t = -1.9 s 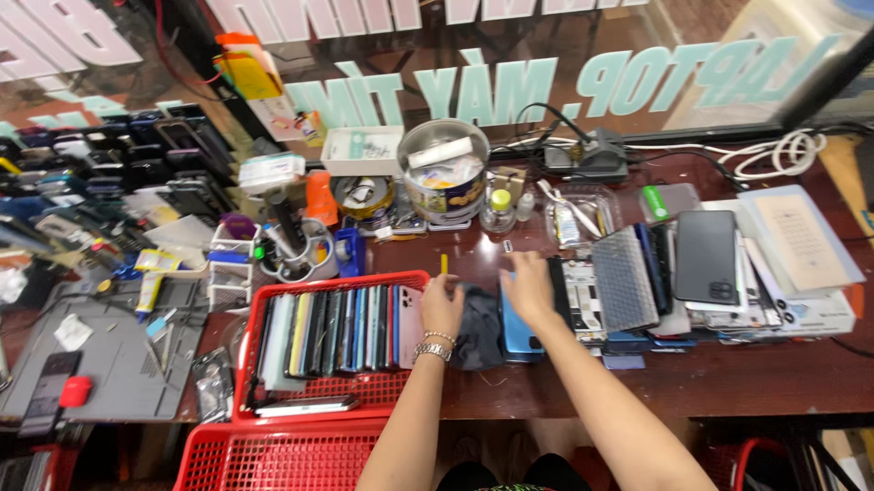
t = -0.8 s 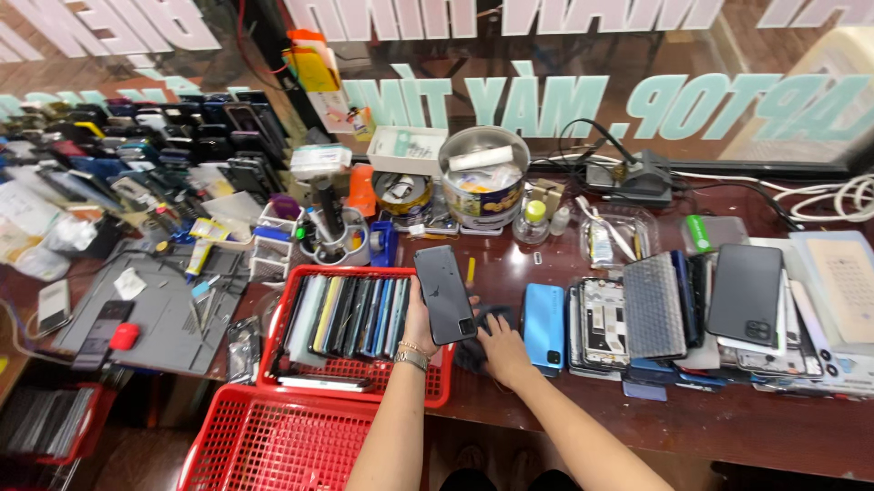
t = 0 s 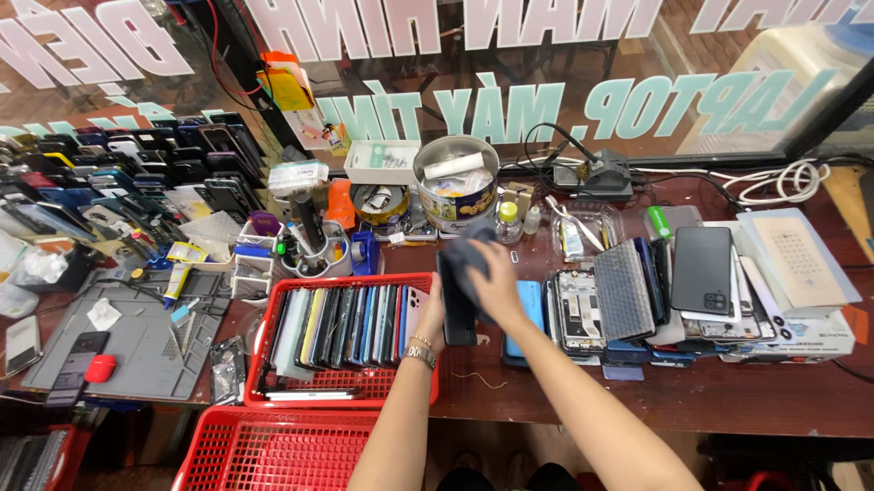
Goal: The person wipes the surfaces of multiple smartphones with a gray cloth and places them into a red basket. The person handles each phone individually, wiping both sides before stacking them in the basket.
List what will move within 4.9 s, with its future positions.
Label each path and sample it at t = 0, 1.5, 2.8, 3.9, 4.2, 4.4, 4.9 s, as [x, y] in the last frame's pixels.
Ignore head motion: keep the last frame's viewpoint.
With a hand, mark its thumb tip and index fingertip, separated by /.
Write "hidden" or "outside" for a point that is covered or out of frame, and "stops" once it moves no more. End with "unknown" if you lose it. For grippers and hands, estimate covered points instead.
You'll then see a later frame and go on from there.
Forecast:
gray cloth: [467, 259] [488, 293] [490, 311] [490, 306] [519, 262] [546, 257] [557, 267]
black smartphone: [457, 303] [460, 260] [414, 312] [417, 321] stops
left hand: [435, 272]/[469, 278] [450, 256]/[439, 256] [409, 315]/[404, 312] [465, 290]/[460, 291] [483, 288]/[478, 294] [525, 314]/[505, 308] [531, 313]/[518, 310]
right hand: [472, 273]/[471, 244] [493, 266]/[489, 258] [410, 327]/[416, 321] [488, 345]/[485, 299] [535, 270]/[549, 250] [558, 269]/[573, 254] [569, 274]/[584, 262]

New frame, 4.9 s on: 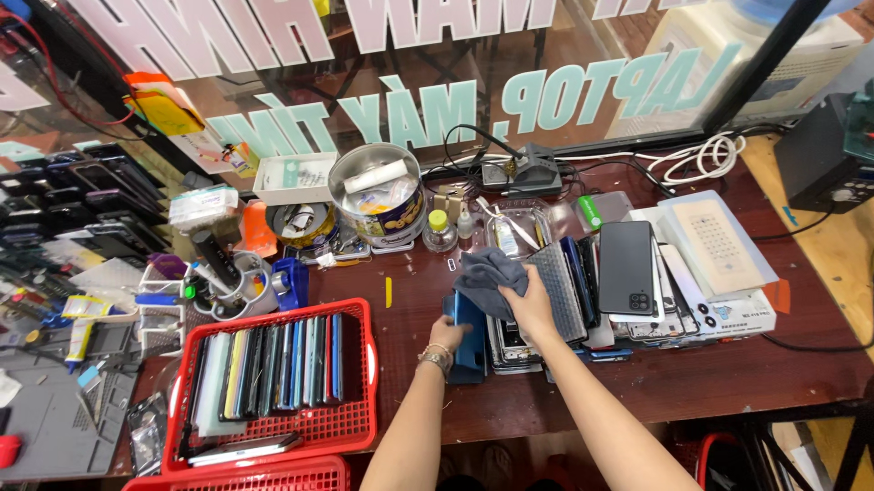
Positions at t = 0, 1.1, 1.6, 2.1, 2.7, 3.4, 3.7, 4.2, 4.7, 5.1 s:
gray cloth: [489, 280] [479, 263] [471, 264] [409, 258] [415, 325] [405, 333] [405, 333] [405, 333] [415, 341] [432, 334]
light blue smartphone: [462, 325] [422, 295] [436, 275] [413, 305] [352, 291] [340, 329] [340, 337] [345, 338] [355, 354] [355, 354]
left hand: [473, 327]/[461, 323] [436, 319]/[452, 292] [424, 313]/[427, 275] [397, 286]/[399, 264] [336, 309]/[338, 292] [349, 359]/[338, 341] [344, 370]/[335, 353] [341, 364]/[331, 349] [406, 335]/[397, 317] [442, 300]/[439, 287]
right hand: [500, 287]/[514, 271] [488, 262]/[484, 263] [475, 262]/[474, 252] [422, 298]/[405, 264] [418, 335]/[424, 302] [340, 342]/[337, 355] [339, 342]/[338, 356] [336, 339]/[337, 349] [424, 311]/[429, 305] [437, 327]/[445, 299]

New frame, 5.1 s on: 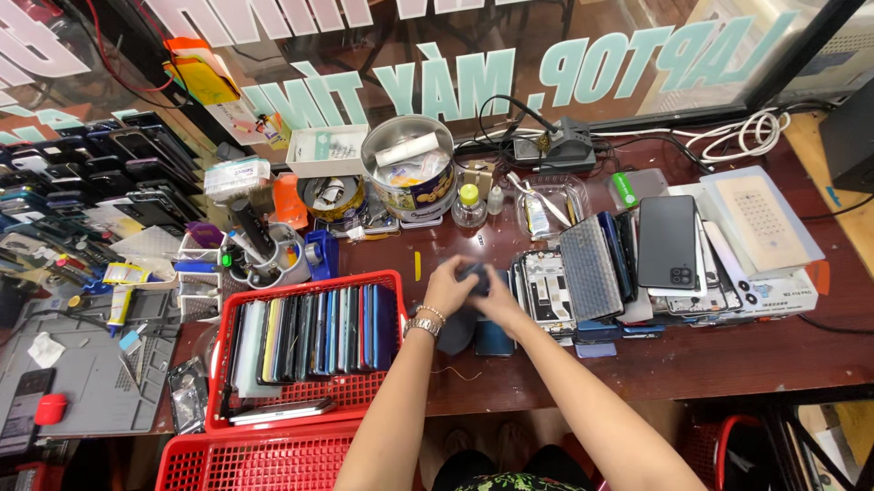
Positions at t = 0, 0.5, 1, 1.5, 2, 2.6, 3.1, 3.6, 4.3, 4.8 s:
gray cloth: [463, 307] [547, 232] [550, 230] [549, 231] [455, 262] [467, 238] [382, 301] [432, 296] stops
dark teal smartphone with round camera: [496, 330] [496, 330] [495, 303] [478, 301] [460, 308] [442, 305] [338, 290] [364, 322] [363, 318] [368, 311]
left hand: [473, 273]/[469, 260] [502, 322]/[466, 305] [514, 325]/[468, 289] [485, 305]/[471, 296] [432, 265]/[466, 265] [417, 280]/[453, 292] [319, 292]/[361, 272] [365, 311]/[351, 299] [364, 322]/[364, 311] [311, 349]/[307, 341]
right hand: [466, 300]/[474, 273] [561, 229]/[576, 219] [566, 226]/[579, 218] [565, 224]/[582, 209] [466, 293]/[471, 263] [473, 248]/[479, 231] [414, 339]/[400, 306] [398, 303]/[390, 298] [369, 304]/[368, 314] [330, 350]/[317, 342]

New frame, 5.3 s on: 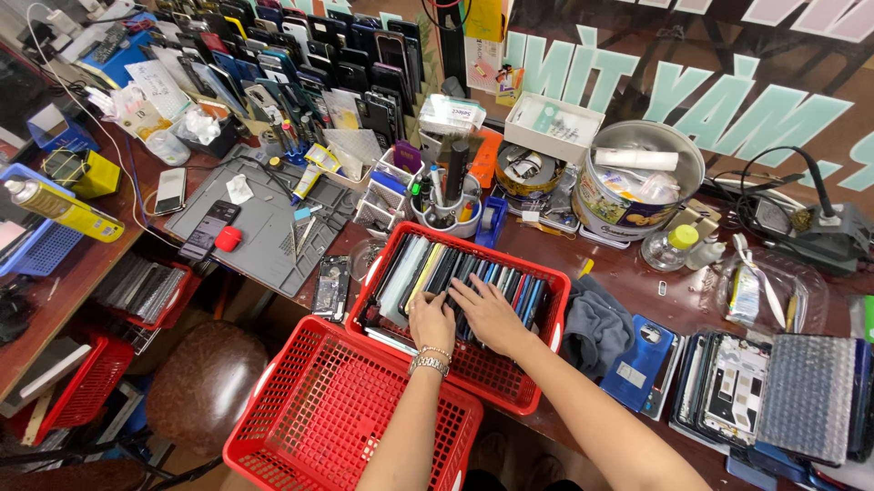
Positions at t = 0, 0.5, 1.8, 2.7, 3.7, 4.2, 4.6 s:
black phone body: [444, 277] [444, 277] [443, 273] [440, 272] [417, 329] [418, 346] hidden
left hand: [447, 304]/[444, 293] [439, 299]/[435, 298] [438, 296]/[436, 293] [434, 296]/[427, 287] [394, 331]/[404, 319] [406, 336]/[391, 300] [457, 309]/[454, 303]
right hand: [468, 316]/[453, 291] [468, 319]/[455, 291] [462, 319]/[452, 290] [462, 318]/[449, 289] [437, 345]/[434, 332] [429, 357]/[425, 336] [514, 289]/[517, 279]

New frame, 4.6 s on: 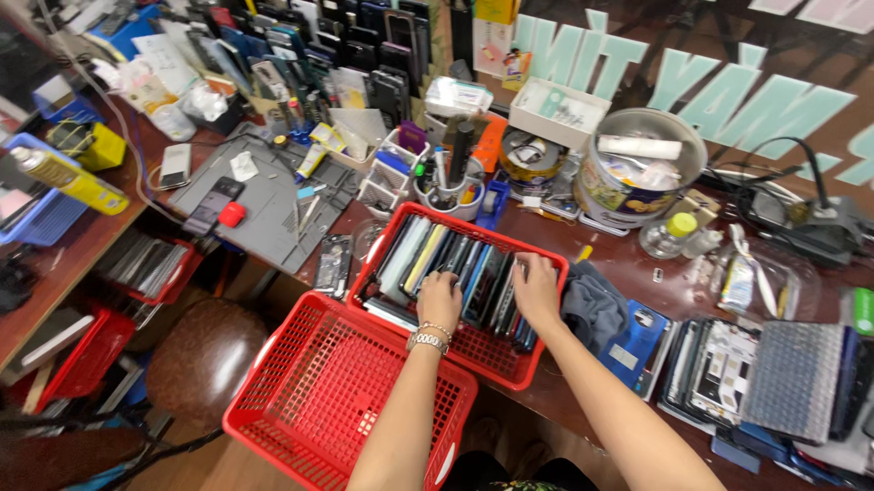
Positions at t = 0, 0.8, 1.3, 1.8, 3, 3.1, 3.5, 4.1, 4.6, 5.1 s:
gray phone frame: [494, 286] [480, 275] [477, 269] [410, 300] [410, 309] stops
left hand: [458, 286]/[455, 281] [465, 287]/[459, 283] [470, 289]/[463, 287] [374, 299]/[371, 285] [504, 305]/[493, 282] [498, 299]/[492, 278] [489, 307]/[492, 281] [499, 310]/[498, 307] [506, 310]/[500, 307] [506, 304]/[501, 303]
right hand: [514, 269]/[518, 259] [496, 299]/[493, 291] [478, 311]/[483, 288] [446, 313]/[438, 302] [534, 290]/[540, 278] [526, 308]/[525, 288] [525, 320]/[514, 295] stops

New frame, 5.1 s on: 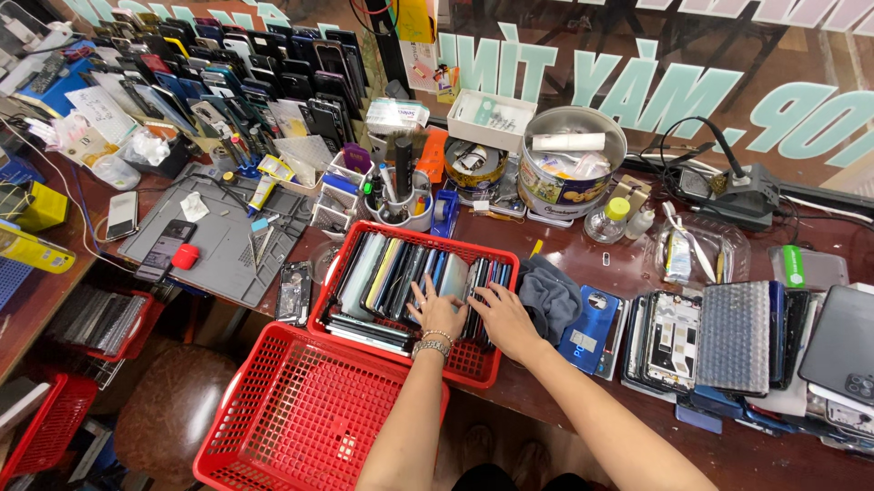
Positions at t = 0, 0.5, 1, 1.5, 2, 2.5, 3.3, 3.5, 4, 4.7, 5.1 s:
left hand: [465, 309]/[461, 308] [453, 303]/[450, 304] [451, 310]/[448, 306] [434, 297]/[418, 278] [461, 305]/[441, 273] [405, 287]/[378, 270] [437, 292]/[426, 257] [443, 296]/[435, 266] stops
right hand: [489, 319]/[471, 298] [473, 314]/[471, 300] [465, 310]/[471, 299] [472, 304]/[499, 277] [467, 286]/[488, 275] [460, 296]/[497, 285] [444, 290]/[477, 279] [451, 294]/[478, 281] [456, 295]/[479, 282] [452, 288]/[486, 277] [461, 294]/[479, 275]

